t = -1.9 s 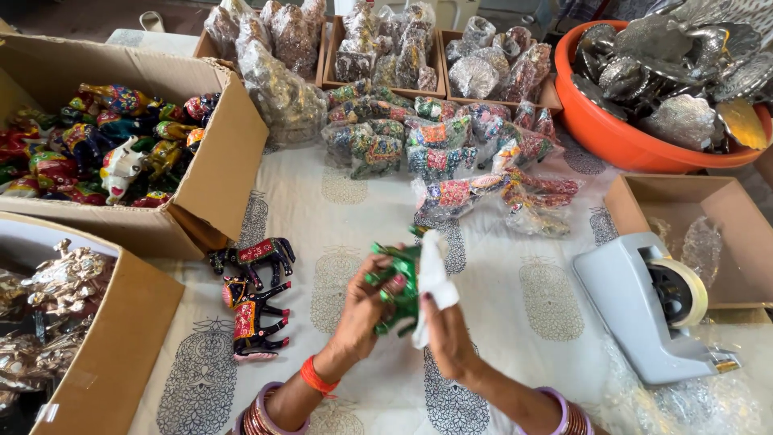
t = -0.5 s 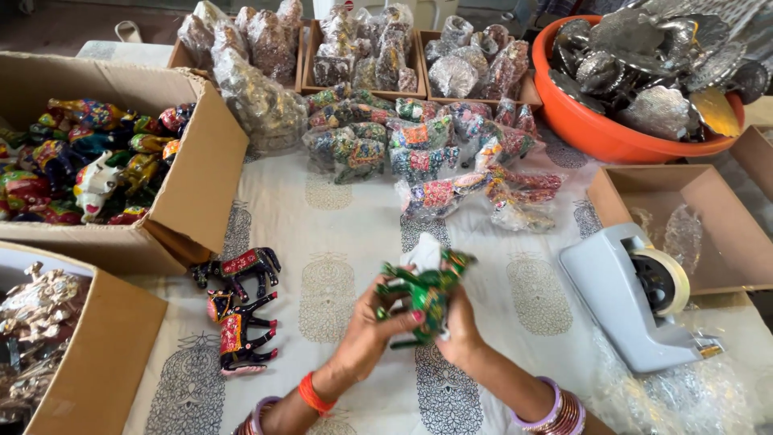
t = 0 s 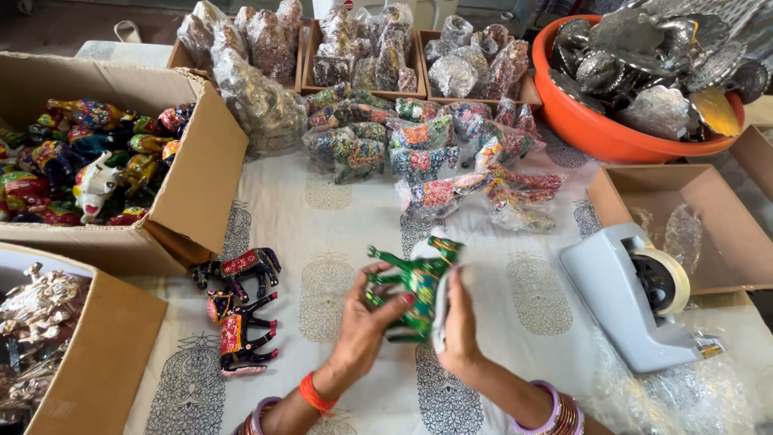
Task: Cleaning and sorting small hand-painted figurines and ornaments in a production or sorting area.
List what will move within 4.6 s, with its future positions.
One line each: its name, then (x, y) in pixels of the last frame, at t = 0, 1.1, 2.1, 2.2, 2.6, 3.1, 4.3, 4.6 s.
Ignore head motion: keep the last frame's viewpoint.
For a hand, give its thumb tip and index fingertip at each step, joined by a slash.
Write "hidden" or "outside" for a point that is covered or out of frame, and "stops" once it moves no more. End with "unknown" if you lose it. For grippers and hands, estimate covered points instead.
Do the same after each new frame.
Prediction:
green painted horse figurine: (419, 294) (424, 291) (432, 289) (416, 298) (411, 323) (412, 322) (375, 285) (429, 287)
white wiping cloth: (437, 296) (454, 278) (467, 256) (445, 277) (439, 256) (444, 257) (394, 307) (459, 257)
left hand: (398, 291)/(385, 264) (410, 300)/(399, 276) (401, 291)/(407, 259) (396, 287)/(406, 258) (403, 291)/(414, 279) (407, 295)/(416, 278) (378, 277)/(384, 253) (430, 273)/(435, 245)
right hand: (453, 277)/(427, 271) (462, 273)/(432, 273) (472, 279)/(435, 265) (458, 291)/(432, 272) (433, 295)/(416, 283) (432, 306)/(424, 284) (393, 331)/(396, 278) (451, 271)/(443, 248)

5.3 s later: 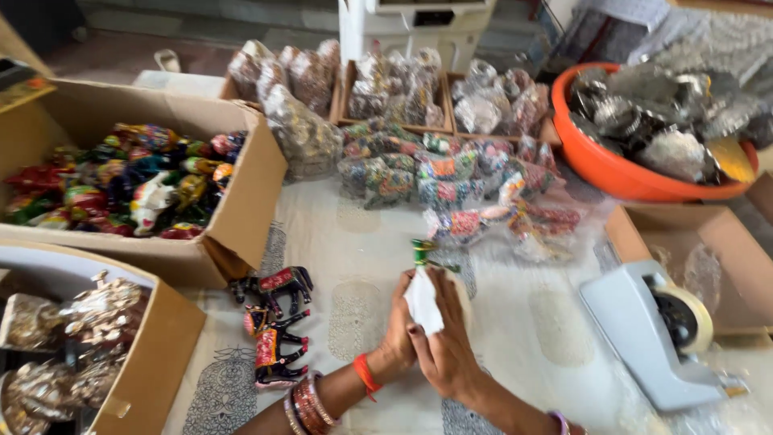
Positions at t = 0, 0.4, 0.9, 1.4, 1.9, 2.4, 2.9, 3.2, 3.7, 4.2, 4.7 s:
green painted horse figurine: (419, 280) (431, 302) (427, 303) (435, 301) (425, 329) (403, 311) (398, 346) (388, 350) (395, 331) (402, 342) (405, 347)
white wiping cloth: (423, 302) (454, 298) (457, 295) (494, 300) (470, 337) (470, 351) (501, 330) (438, 338) (445, 339) (455, 333) (455, 332)
left hand: (425, 286)/(434, 277) (434, 291)/(444, 287) (422, 284)/(438, 280) (423, 280)/(441, 280) (436, 320)/(448, 317) (392, 291)/(415, 286) (382, 325)/(411, 334) (390, 337)/(417, 317) (398, 313)/(413, 321) (406, 329)/(418, 337) (412, 336)/(418, 346)
right hand: (426, 315)/(437, 273) (451, 312)/(460, 277) (448, 310)/(459, 273) (495, 307)/(494, 271) (467, 321)/(457, 286) (464, 369)/(456, 339) (525, 340)/(529, 312) (450, 370)/(443, 349) (448, 355)/(439, 334) (453, 341)/(444, 327) (456, 340)/(448, 328)

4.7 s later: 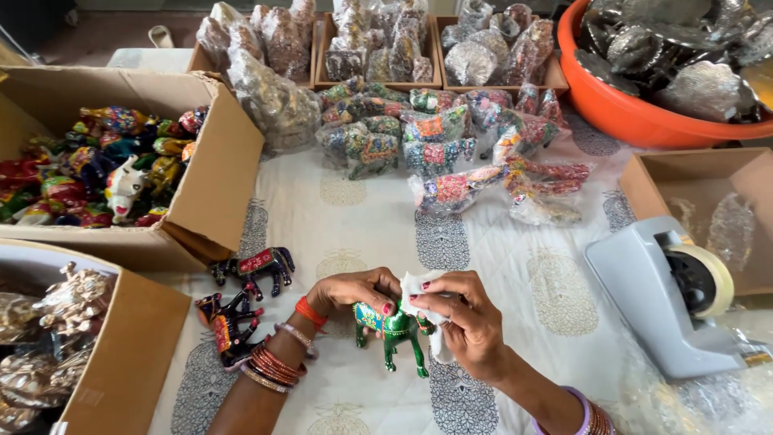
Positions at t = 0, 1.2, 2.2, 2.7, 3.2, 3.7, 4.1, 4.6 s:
green painted horse figurine: (384, 319) (407, 285) (406, 293) (409, 285) (417, 300) (421, 306) (404, 282) (407, 271)
white wiping cloth: (425, 304) (436, 259) (428, 269) (460, 287) (458, 292) (447, 279) (447, 274) (456, 267)
left hand: (388, 308)/(400, 317) (408, 256)/(422, 264) (406, 259)/(421, 266) (396, 269)/(425, 251) (419, 297)/(433, 274) (415, 291)/(433, 272) (404, 269)/(419, 256) (398, 249)/(406, 251)
right hand: (428, 312)/(415, 301) (438, 281)/(423, 262) (451, 279)/(436, 263) (452, 268)/(444, 254) (450, 272)/(449, 264) (451, 276)/(451, 268) (454, 271)/(456, 267) (460, 282)/(457, 260)

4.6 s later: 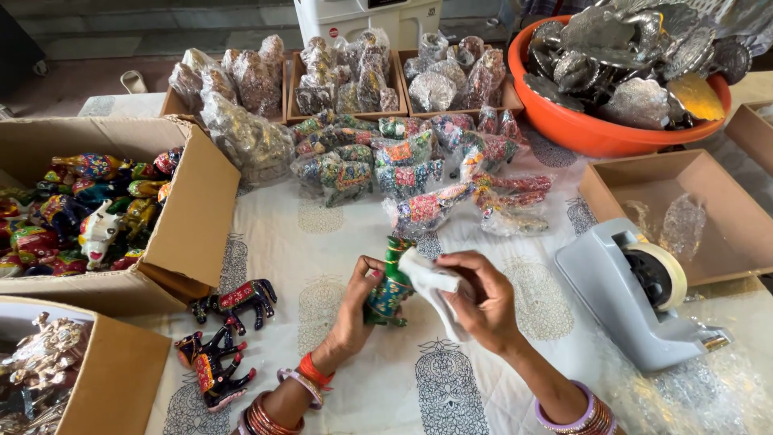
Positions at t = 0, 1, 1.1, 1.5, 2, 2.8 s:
green painted horse figurine: (386, 292) (394, 292) (389, 292) (391, 289) (388, 296) (366, 269)
white wiping cloth: (432, 284) (423, 287) (424, 283) (417, 289) (411, 279) (396, 295)
left hand: (376, 272)/(385, 273) (411, 310)/(382, 275) (406, 310)/(377, 266) (403, 315)/(377, 256) (404, 313)/(383, 255) (326, 267)/(361, 244)
right hand: (438, 298)/(432, 277) (424, 288)/(409, 267) (413, 302)/(400, 276) (420, 289)/(408, 271) (419, 297)/(399, 277) (391, 338)/(365, 325)

